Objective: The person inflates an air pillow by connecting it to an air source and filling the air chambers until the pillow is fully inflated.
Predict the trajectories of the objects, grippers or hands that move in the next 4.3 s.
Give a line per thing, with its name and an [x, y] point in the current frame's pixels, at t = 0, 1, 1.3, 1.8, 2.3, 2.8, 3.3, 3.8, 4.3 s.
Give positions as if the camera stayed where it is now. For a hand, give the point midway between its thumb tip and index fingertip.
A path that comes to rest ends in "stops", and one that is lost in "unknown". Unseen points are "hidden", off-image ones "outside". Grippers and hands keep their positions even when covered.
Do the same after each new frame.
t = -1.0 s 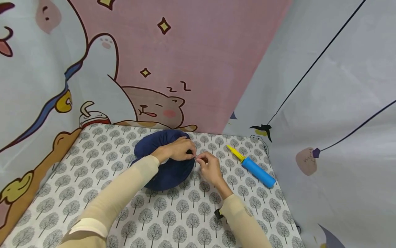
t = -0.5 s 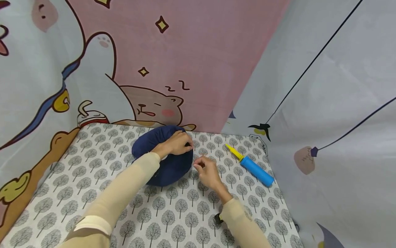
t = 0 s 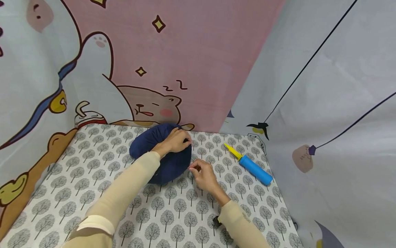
navy blue U-shaped neck pillow: [161, 154] [164, 155] [164, 156] [168, 155] [176, 160] [177, 162] stops
left hand: [195, 144] [158, 134] [154, 137] [152, 141] [155, 159] [152, 152] [160, 148] [160, 150] [159, 157]
right hand: [193, 169] [189, 169] [187, 169] [198, 162] [212, 155] [212, 158] [206, 166] [207, 164] [211, 159]

